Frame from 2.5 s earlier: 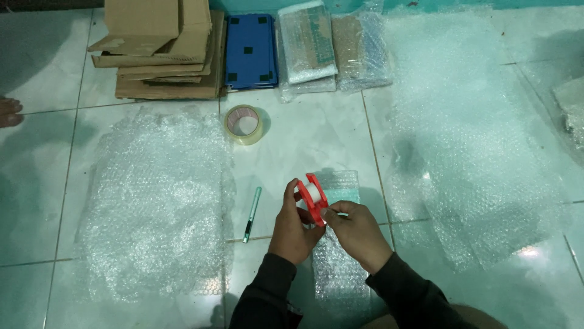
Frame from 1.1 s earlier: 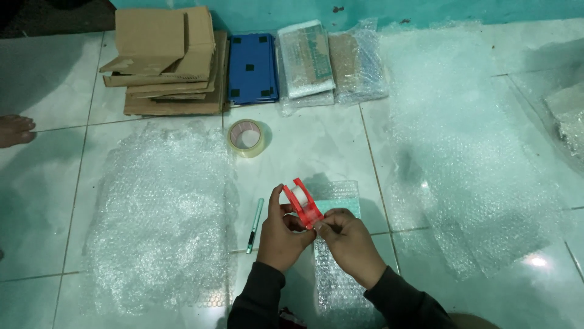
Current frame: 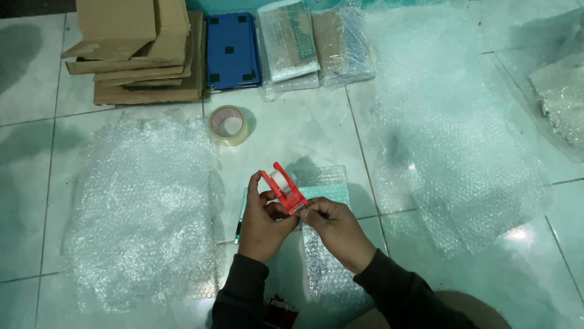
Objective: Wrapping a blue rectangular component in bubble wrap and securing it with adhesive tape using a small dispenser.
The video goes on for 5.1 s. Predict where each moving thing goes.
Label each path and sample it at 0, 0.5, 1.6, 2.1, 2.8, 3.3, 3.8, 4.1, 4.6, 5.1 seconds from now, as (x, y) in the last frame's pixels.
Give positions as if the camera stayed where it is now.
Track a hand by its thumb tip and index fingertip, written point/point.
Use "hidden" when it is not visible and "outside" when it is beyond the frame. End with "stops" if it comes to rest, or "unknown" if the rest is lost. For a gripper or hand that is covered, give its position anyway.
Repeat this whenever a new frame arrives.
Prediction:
small red tape dispenser: (285, 189) (284, 188) (277, 189) (270, 204) (257, 198) stops
bubble-wrapped rectangular component: (325, 239) (325, 239) (325, 239) (328, 231) (321, 226) (320, 230) (319, 238) stops
left hand: (297, 219)/(261, 174) (300, 214)/(257, 176) (295, 198)/(258, 179) (278, 215)/(255, 193) (302, 200)/(268, 181) (304, 203)/(307, 203) (298, 205)/(304, 213) (289, 209)/(297, 224) (290, 212)/(295, 233) (288, 217)/(295, 230)
right hand: (306, 214)/(301, 220) (305, 214)/(301, 222) (305, 215)/(307, 219) (336, 193)/(355, 174) (326, 183)/(348, 152) (328, 194)/(336, 150) (349, 208)/(344, 157) (338, 210)/(353, 162) (330, 214)/(344, 161) (333, 218)/(346, 158)

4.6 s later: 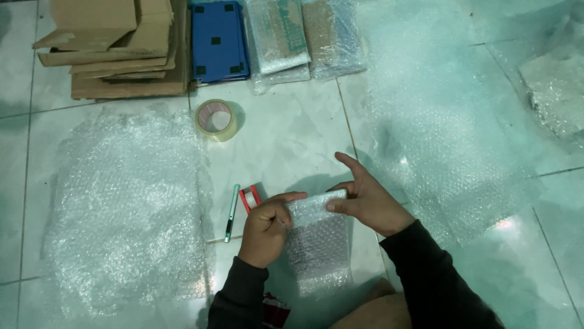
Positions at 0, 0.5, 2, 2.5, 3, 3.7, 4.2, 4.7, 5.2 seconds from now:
bubble-wrapped rectangular component: (318, 239) (318, 241) (321, 250) (307, 239) (303, 243) stops
left hand: (282, 209)/(288, 231) (281, 214)/(288, 228) (292, 240)/(295, 210) (282, 222)/(284, 202) (282, 224)/(283, 195) (279, 227)/(288, 203) (280, 226)/(290, 203) stops
right hand: (324, 210)/(337, 156) (327, 214)/(340, 152) (316, 224)/(322, 147) (324, 198)/(326, 155) (310, 230)/(311, 208) (300, 218)/(315, 197) (298, 214)/(316, 193) (297, 215)/(322, 185) (302, 226)/(312, 189)

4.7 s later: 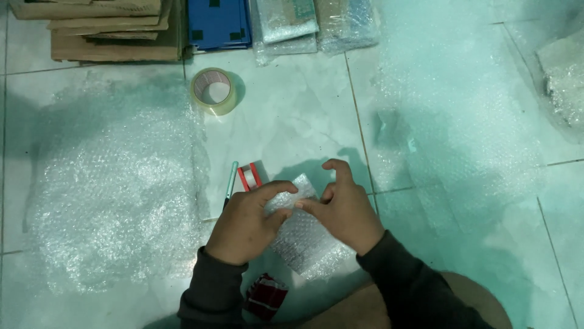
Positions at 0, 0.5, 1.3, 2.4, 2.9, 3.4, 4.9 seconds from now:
small red tape dispenser: (250, 177) (250, 177) (252, 189) (284, 174) (293, 172) (290, 172) (278, 172)
bubble-wrapped rectangular component: (308, 228) (306, 232) (329, 208) stops
left hand: (282, 217)/(292, 192) (287, 216)/(295, 192) (260, 204)/(230, 161) (293, 203)/(260, 150) (303, 199)/(274, 147) (303, 196)/(273, 145) (290, 200)/(257, 145)
right hand: (300, 203)/(327, 171) (305, 214)/(316, 174) (338, 175)/(347, 161) (300, 196)/(300, 186) (301, 181)/(297, 188) (303, 182)/(298, 194) (294, 197)/(289, 210)

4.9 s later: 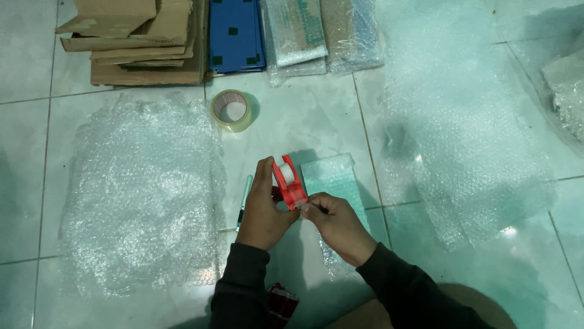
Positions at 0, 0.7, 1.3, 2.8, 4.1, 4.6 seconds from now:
small red tape dispenser: (289, 182) (290, 182) (287, 181) (272, 189) (258, 179) (258, 179)
bubble-wrapped rectangular component: (335, 210) (335, 210) (335, 210) (344, 214) (313, 211) (314, 211)
left hand: (300, 208)/(271, 158) (301, 208)/(269, 160) (305, 205)/(266, 163) (285, 216)/(248, 174) (277, 179)/(284, 179) (286, 185)/(294, 182)
right hand: (304, 206)/(299, 219) (303, 207)/(301, 219) (300, 201)/(304, 207) (351, 177)/(369, 155) (320, 191)/(316, 188) (311, 196)/(326, 178)

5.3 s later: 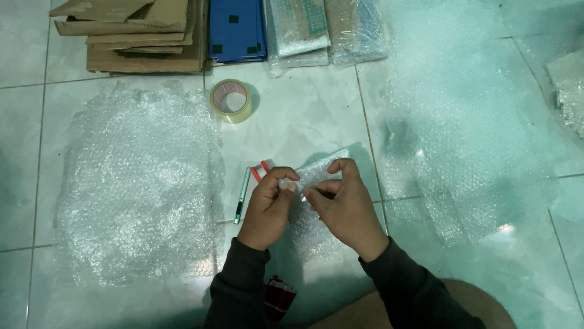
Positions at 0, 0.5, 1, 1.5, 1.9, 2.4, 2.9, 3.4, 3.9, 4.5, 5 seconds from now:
small red tape dispenser: (260, 172) (260, 172) (260, 172) (260, 172) (260, 172) (260, 172) (260, 172) (260, 172) (267, 189) (287, 194) (292, 180)
bubble-wrapped rectangular component: (317, 207) (317, 207) (320, 208) (282, 161) (296, 143) (360, 153) (338, 191) (332, 194) stops
left hand: (290, 185)/(301, 182) (290, 187)/(301, 185) (290, 187)/(300, 175) (215, 177)/(200, 161) (243, 179)/(222, 164) (305, 206)/(303, 190) (319, 243)/(313, 222) (286, 221)/(277, 209) (276, 205)/(249, 175) (302, 218)/(272, 169) (299, 212)/(274, 157)
right hand: (310, 193)/(329, 177) (310, 190)/(331, 178) (306, 192)/(336, 173) (334, 206)/(350, 229) (339, 156)/(332, 161) (400, 141)/(395, 141) (349, 170)/(352, 160) (342, 168)/(349, 158) (274, 203)/(282, 195) (306, 198)/(303, 203) (309, 201)/(304, 209)

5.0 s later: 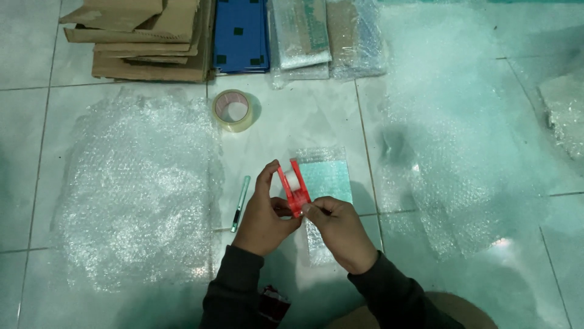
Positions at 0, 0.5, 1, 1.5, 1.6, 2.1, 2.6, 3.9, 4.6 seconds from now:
small red tape dispenser: (294, 188) (292, 180) (287, 181) (288, 181) (288, 182) (283, 180) (267, 188) (255, 184) (255, 184)
bubble-wrapped rectangular component: (327, 201) (327, 201) (327, 201) (327, 201) (327, 201) (327, 201) (327, 201) (318, 222) (314, 215)
left hand: (298, 219)/(275, 164) (294, 216)/(271, 164) (291, 216)/(267, 163) (289, 218)/(268, 161) (290, 217)/(268, 162) (295, 208)/(262, 164) (278, 211)/(256, 173) (300, 195)/(291, 209) (291, 198)/(297, 197)
right hand: (309, 208)/(303, 217) (306, 211)/(298, 217) (302, 212)/(294, 218) (301, 213)/(295, 218) (299, 213)/(297, 221) (296, 203)/(297, 209) (329, 185)/(350, 166) (318, 191)/(337, 141) (328, 189)/(348, 137)

